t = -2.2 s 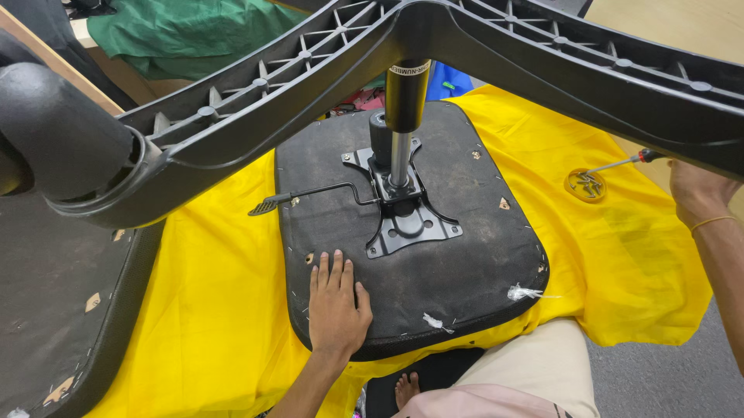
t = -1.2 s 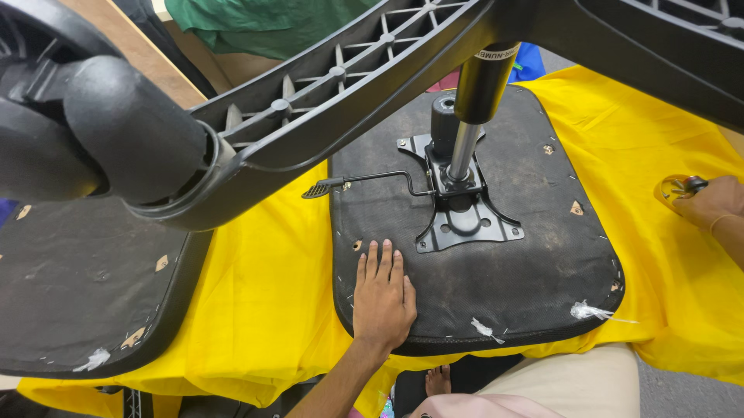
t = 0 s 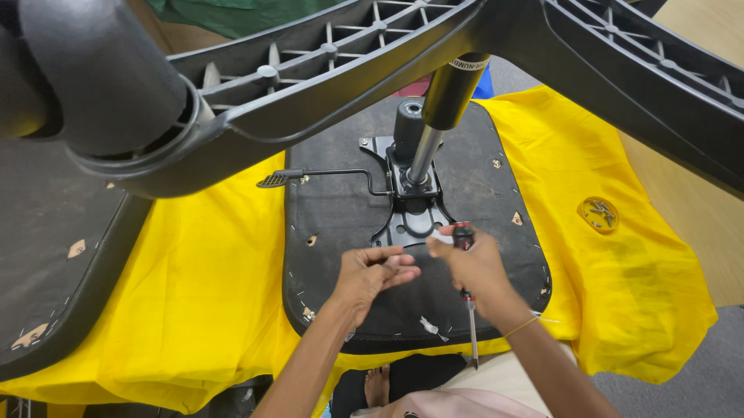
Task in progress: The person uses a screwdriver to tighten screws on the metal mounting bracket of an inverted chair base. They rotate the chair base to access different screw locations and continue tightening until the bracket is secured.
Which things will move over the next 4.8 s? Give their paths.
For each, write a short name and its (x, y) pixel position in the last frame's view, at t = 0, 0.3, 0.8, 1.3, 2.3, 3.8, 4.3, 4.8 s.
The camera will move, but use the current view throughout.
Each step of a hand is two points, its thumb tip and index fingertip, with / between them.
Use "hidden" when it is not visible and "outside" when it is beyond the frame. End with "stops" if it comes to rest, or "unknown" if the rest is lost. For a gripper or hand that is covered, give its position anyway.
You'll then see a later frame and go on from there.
red and black screwdriver: (468, 293) (479, 296) (474, 280) (404, 210) (404, 215) (392, 201) (383, 200) (383, 203)
left hand: (398, 258)/(403, 251) (379, 235)/(374, 225) (378, 238)/(376, 231) (382, 242)/(379, 225) (380, 240)/(379, 231) (384, 239)/(378, 237) stops
right hand: (431, 241)/(442, 236) (462, 246)/(458, 251) (478, 230)/(464, 231) (418, 190)/(439, 166) (407, 201)/(429, 180) (377, 210)/(388, 152) (375, 214)/(380, 152) (370, 214)/(379, 156)

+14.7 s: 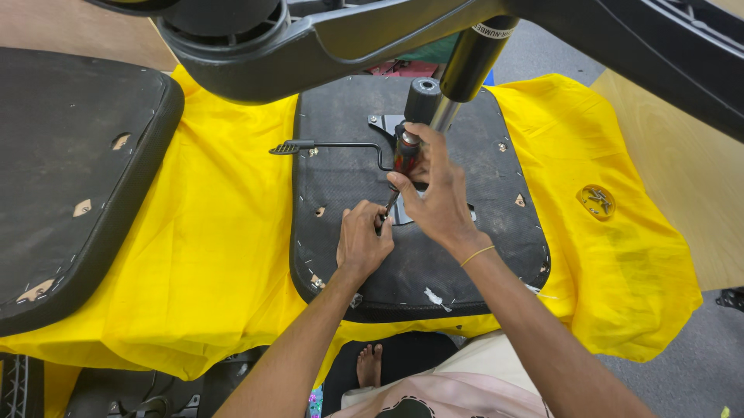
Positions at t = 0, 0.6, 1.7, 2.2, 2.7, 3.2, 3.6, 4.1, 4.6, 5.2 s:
right hand: (388, 175)/(409, 126) (388, 173)/(407, 126) (382, 179)/(397, 133) (382, 190)/(409, 136) (390, 186)/(408, 133) (392, 180)/(409, 125) (400, 179)/(417, 124) (397, 175)/(422, 121) (388, 186)/(405, 134) (385, 183)/(406, 133)

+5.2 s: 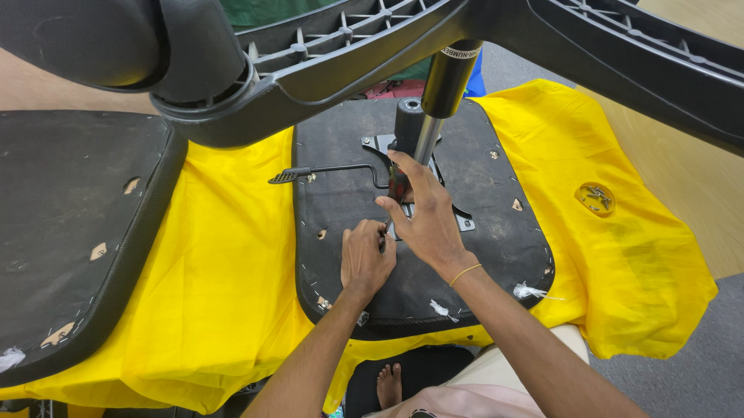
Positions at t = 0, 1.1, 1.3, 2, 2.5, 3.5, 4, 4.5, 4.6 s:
left hand: (390, 236)/(384, 234) (389, 235)/(383, 233) (389, 236)/(384, 232) (390, 236)/(384, 234) (391, 238)/(382, 232) (399, 394)/(393, 397) (407, 395)/(401, 399) (403, 393)/(394, 396) (403, 393)/(394, 395)
right hand: (378, 201)/(392, 153) (383, 199)/(392, 144) (380, 199)/(396, 149) (386, 195)/(395, 145) (386, 197)/(391, 145) (395, 190)/(413, 136) (384, 193)/(393, 137) stops

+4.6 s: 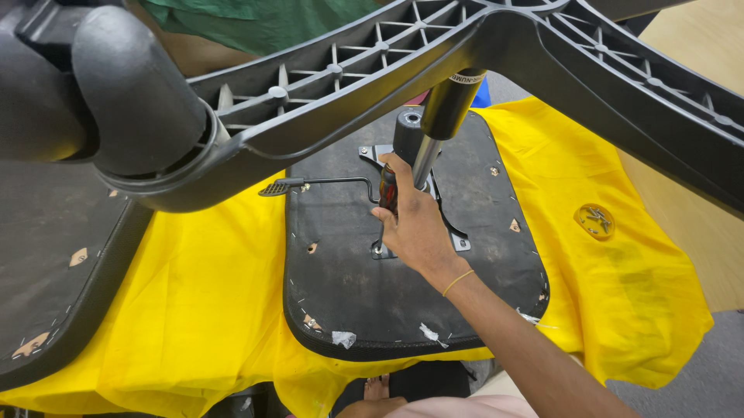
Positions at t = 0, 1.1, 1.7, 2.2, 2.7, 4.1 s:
red and black screwdriver: (387, 203) (378, 214) (369, 221) (383, 212) stops
left hand: (389, 407)/(380, 408) (389, 284)/(372, 259) (391, 283)/(379, 253) (391, 284)/(377, 254) (386, 283)/(376, 254) (387, 279)/(379, 250)
right hand: (374, 212)/(386, 157) (371, 225)/(373, 176) (364, 232)/(357, 181) (371, 220)/(383, 168) stops

